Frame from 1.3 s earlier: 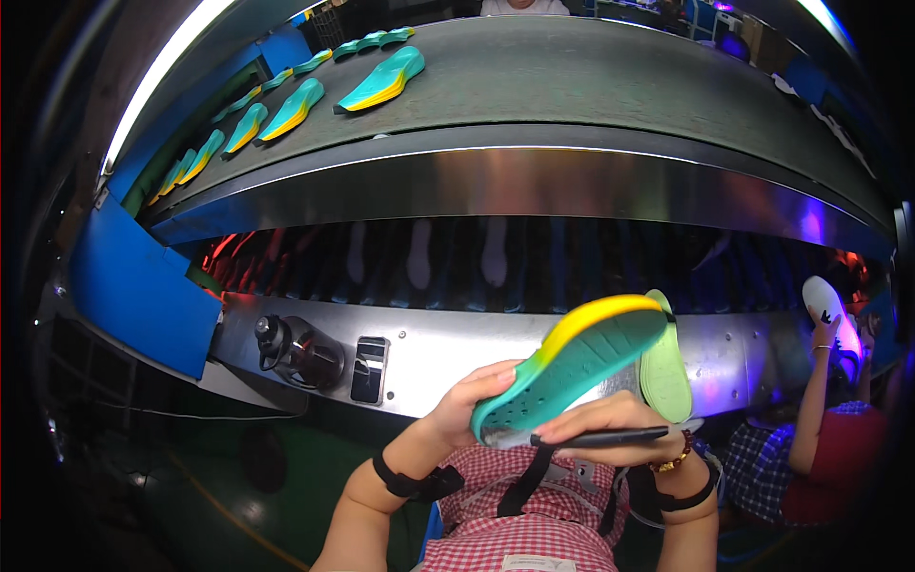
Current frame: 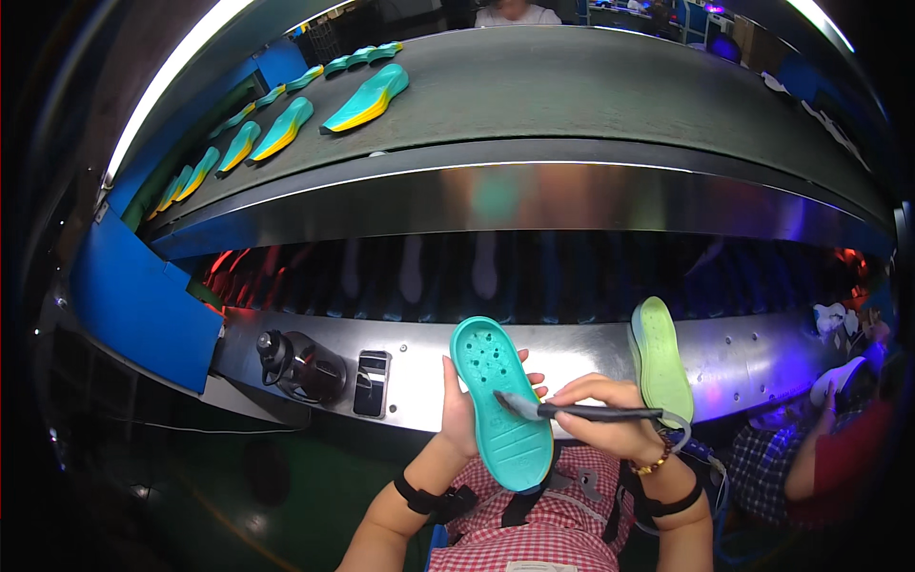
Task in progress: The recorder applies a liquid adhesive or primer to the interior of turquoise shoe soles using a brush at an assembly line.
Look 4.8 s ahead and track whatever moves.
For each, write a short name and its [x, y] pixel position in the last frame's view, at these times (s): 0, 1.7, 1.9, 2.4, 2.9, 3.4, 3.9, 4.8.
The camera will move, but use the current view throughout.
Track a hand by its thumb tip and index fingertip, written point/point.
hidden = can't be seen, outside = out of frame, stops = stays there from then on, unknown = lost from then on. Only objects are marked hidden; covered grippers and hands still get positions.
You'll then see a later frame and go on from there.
turquoise and yellow shoe sole: [500, 402] [505, 326] [519, 330] [561, 365] [546, 405] [528, 396] [551, 368] [523, 359]
black glue brush with tube: [579, 412] [590, 406] [585, 418] [589, 437] [613, 441] [616, 427] [575, 378] [596, 387]
left hand: [438, 355]/[523, 350] [456, 354]/[510, 323] [469, 354]/[510, 315] [502, 353]/[543, 338] [527, 385]/[549, 384] [512, 379]/[530, 376] [536, 370]/[547, 359] [498, 349]/[530, 340]
right hand: [563, 425]/[557, 404] [575, 428]/[566, 410] [571, 431]/[563, 413] [578, 447]/[564, 432] [604, 451]/[574, 443] [607, 437]/[590, 423] [549, 389]/[550, 392] [588, 396]/[582, 375]

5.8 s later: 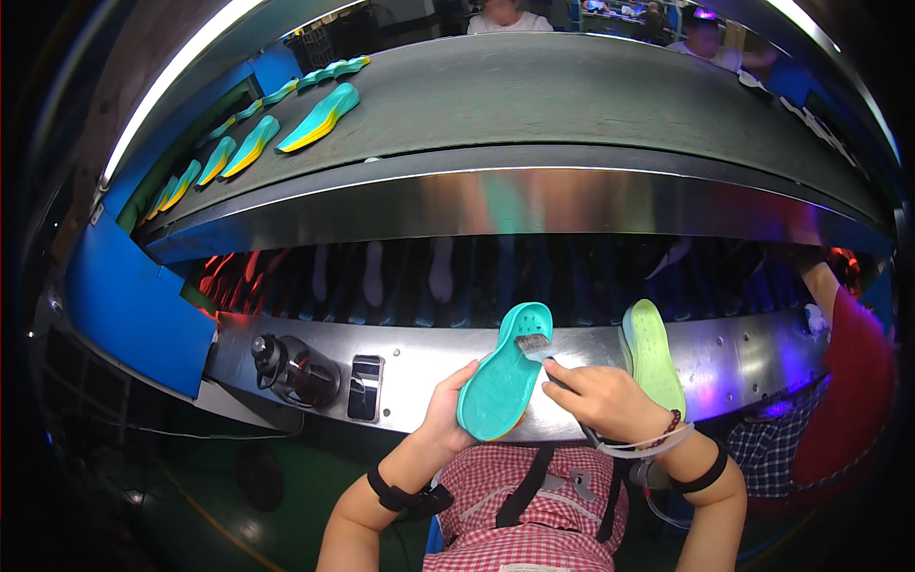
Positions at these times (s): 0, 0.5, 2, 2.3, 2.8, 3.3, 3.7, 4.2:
turquoise and yellow shoe sole: [505, 372] [508, 376] [498, 331] [379, 76] [410, 87] stops
black glue brush with tube: [560, 379] [555, 392] [676, 361] [691, 372] [681, 370] [686, 376] [661, 364] [656, 358]
left hand: [477, 364]/[515, 362] [486, 367]/[516, 363] [442, 349]/[494, 314] [320, 141]/[387, 112] [374, 384]/[378, 382] [290, 383]/[292, 386] [349, 322]/[349, 323] [462, 274]/[459, 269]
right hand: [574, 402]/[554, 382] [558, 416]/[546, 392] [703, 367]/[687, 358] [706, 379]/[695, 371] [694, 377]/[681, 373] [692, 391]/[685, 383] [665, 373]/[655, 369] [656, 359]/[633, 361]

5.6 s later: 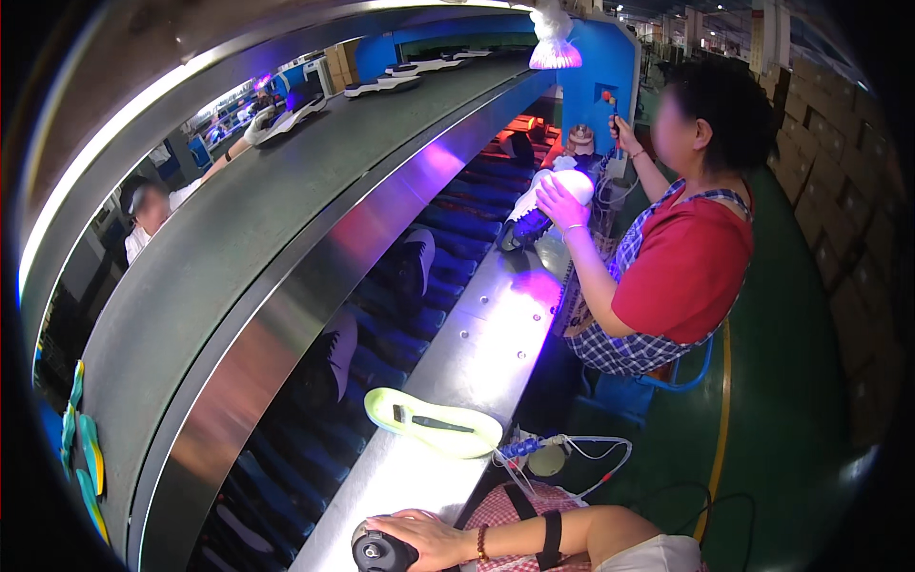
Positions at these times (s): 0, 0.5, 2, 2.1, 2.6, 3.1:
dark translucent water bottle: [389, 551] [383, 556] outside stops
left hand: [388, 505]/[379, 484] [420, 532]/[406, 508] outside outside outside outside
right hand: outside/[373, 529] [439, 570]/[401, 499] outside/[479, 544] outside/[477, 543] outside/[474, 551] outside/[457, 549]

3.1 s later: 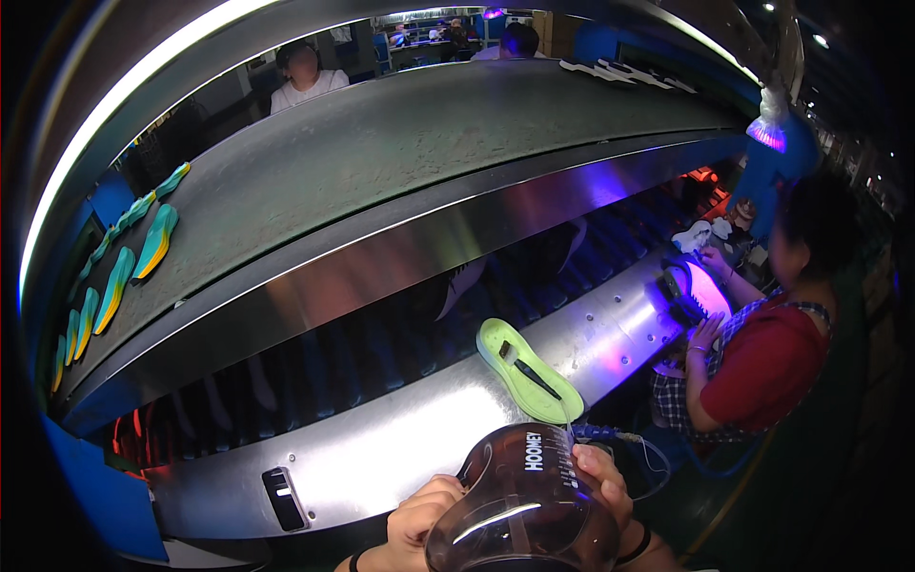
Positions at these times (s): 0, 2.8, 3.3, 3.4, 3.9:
left hand: [476, 547]/[463, 533] [478, 548]/[470, 525] [477, 547]/[469, 522] [477, 549]/[471, 523] [470, 548]/[466, 513]

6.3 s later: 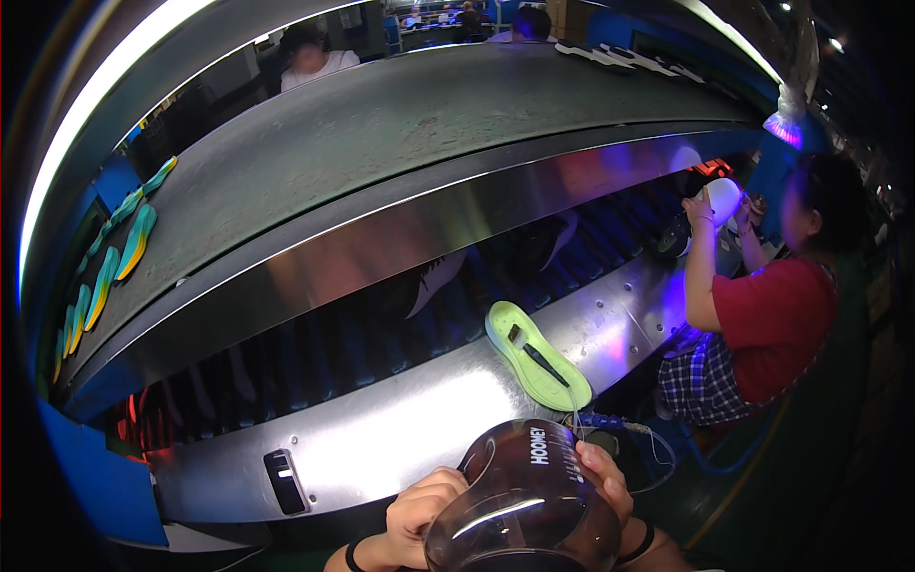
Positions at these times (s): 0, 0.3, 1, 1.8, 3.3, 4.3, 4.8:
dark translucent water bottle: [525, 502] [520, 502] [515, 500] [449, 446] [409, 439] [378, 441] [235, 473]
left hand: [484, 539]/[478, 515] [479, 539]/[473, 515] [476, 537]/[469, 516] [427, 461]/[424, 448] [426, 414]/[407, 382] [371, 461]/[319, 428] [222, 466]/[180, 458]

